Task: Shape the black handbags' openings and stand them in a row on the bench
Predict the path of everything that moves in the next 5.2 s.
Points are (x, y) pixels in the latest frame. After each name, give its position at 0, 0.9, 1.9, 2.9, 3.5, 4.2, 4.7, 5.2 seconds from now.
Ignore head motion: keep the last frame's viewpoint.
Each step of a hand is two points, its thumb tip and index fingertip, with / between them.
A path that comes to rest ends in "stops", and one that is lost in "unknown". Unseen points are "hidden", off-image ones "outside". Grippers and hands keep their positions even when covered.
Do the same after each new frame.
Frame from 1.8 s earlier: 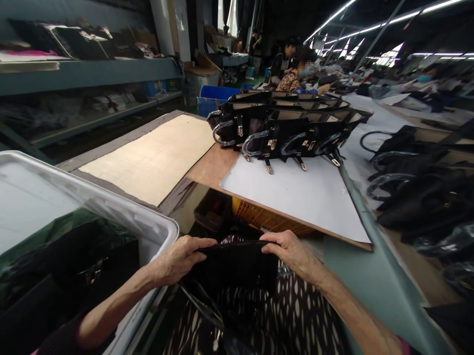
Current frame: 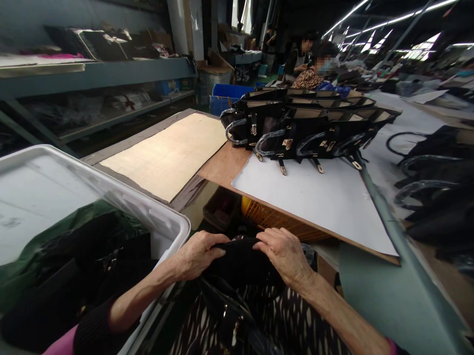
black handbag with plastic-wrapped handles: (238, 281) (232, 290) (230, 302) (258, 307) (260, 304) (267, 301) (260, 294) (254, 291)
left hand: (221, 253)/(230, 253) (223, 252)/(232, 251) (228, 279)/(226, 250) (210, 293)/(216, 274) (217, 268)/(225, 259) (234, 260)/(244, 250) (248, 252)/(252, 251) (248, 252)/(246, 254)
right hand: (254, 243)/(259, 246) (237, 247)/(243, 251) (229, 268)/(224, 269) (294, 267)/(304, 276) (292, 264)/(301, 274) (290, 267)/(304, 276) (285, 264)/(299, 270) (276, 259)/(286, 265)

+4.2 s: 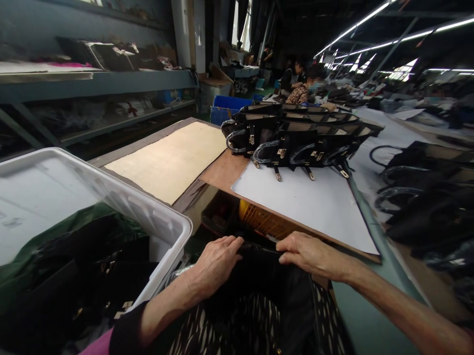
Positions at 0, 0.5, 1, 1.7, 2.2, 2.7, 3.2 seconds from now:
black handbag with plastic-wrapped handles: (263, 288) (257, 283) (251, 281) (248, 281) (245, 278) (241, 282) (241, 290)
left hand: (233, 254)/(243, 246) (246, 248)/(249, 247) (246, 247)/(245, 250) (249, 245)/(244, 253) (227, 249)/(230, 251) (220, 255)/(222, 261) (221, 262)/(221, 270)
right hand: (282, 258)/(294, 266) (278, 256)/(290, 261) (271, 253)/(279, 257) (253, 244)/(259, 249) (248, 244)/(257, 246) (240, 247)/(246, 252) (240, 255)/(246, 262)

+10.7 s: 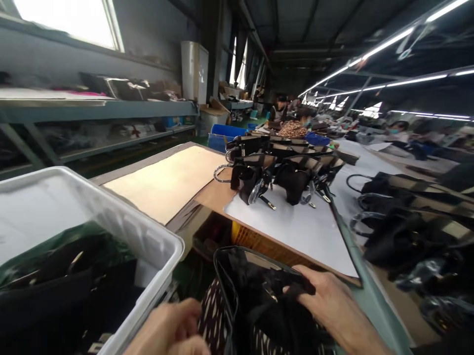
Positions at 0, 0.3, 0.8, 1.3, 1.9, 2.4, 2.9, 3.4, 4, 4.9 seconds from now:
black handbag with plastic-wrapped handles: (263, 301) (256, 302) (248, 300) (250, 299) (249, 300) (248, 301) (241, 299) (237, 289) (236, 287) (231, 287)
left hand: (210, 339)/(200, 337) (221, 268)/(232, 259) (230, 272)/(223, 275) (246, 291)/(253, 284) (248, 285)/(256, 284) (250, 285)/(251, 297) (245, 281)/(248, 287) (221, 261)/(223, 263) (226, 255)/(224, 256) (226, 254)/(224, 255)
right hand: (292, 286)/(292, 288) (285, 287)/(281, 281) (282, 300)/(272, 284) (274, 301)/(268, 290) (265, 293)/(263, 292) (270, 309)/(261, 283) (262, 285)/(255, 284) (259, 277)/(257, 283) (261, 270)/(259, 274) (252, 260)/(252, 266)

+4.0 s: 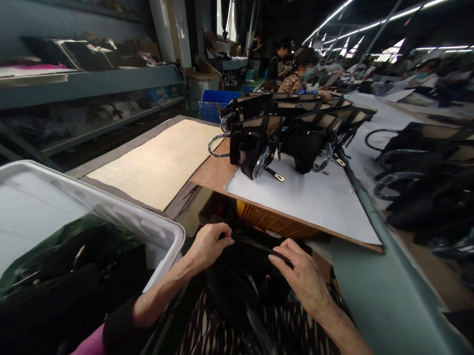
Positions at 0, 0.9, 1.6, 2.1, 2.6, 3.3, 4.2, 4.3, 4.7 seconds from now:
black handbag with plastic-wrapped handles: (246, 276) (240, 275) (237, 276) (245, 271) (245, 271) (236, 284) (292, 300) (285, 307) (277, 309)
left hand: (231, 241)/(229, 243) (232, 239)/(229, 241) (231, 240)/(233, 234) (228, 238)/(231, 231) (229, 239)/(233, 233) (229, 245)/(234, 238) (257, 314)/(241, 243) (258, 303)/(244, 234) (245, 263)/(261, 257)
right hand: (273, 255)/(271, 259) (262, 243)/(262, 249) (240, 238)/(243, 246) (284, 245)/(279, 248) (279, 240)/(280, 253) (245, 246)/(246, 248) (299, 272)/(300, 270) (295, 278)/(295, 275) (293, 282)/(298, 282)

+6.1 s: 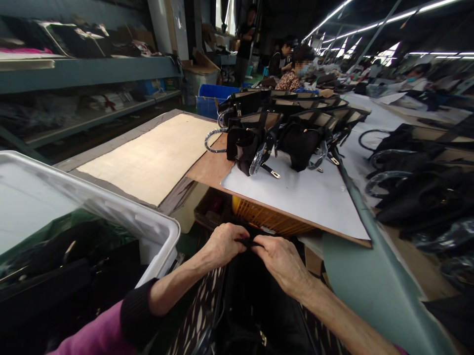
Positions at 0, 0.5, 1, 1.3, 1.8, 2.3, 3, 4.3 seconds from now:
black handbag with plastic-wrapped handles: (261, 294) (262, 298) (256, 269) (234, 275) (242, 303) (243, 305) (244, 307) (241, 308)
left hand: (243, 249)/(249, 243) (241, 255)/(244, 236) (237, 255)/(237, 235) (219, 249)/(224, 239) (223, 271)/(231, 267) (224, 262)/(228, 263) (240, 260)/(244, 259) (216, 264)/(219, 272)
right hand: (255, 247)/(253, 252) (253, 250)/(243, 246) (271, 214)/(267, 217) (267, 229)/(266, 234) (275, 265)/(275, 273) (273, 265)/(275, 275) (272, 268)/(270, 278) (267, 262)/(274, 280)

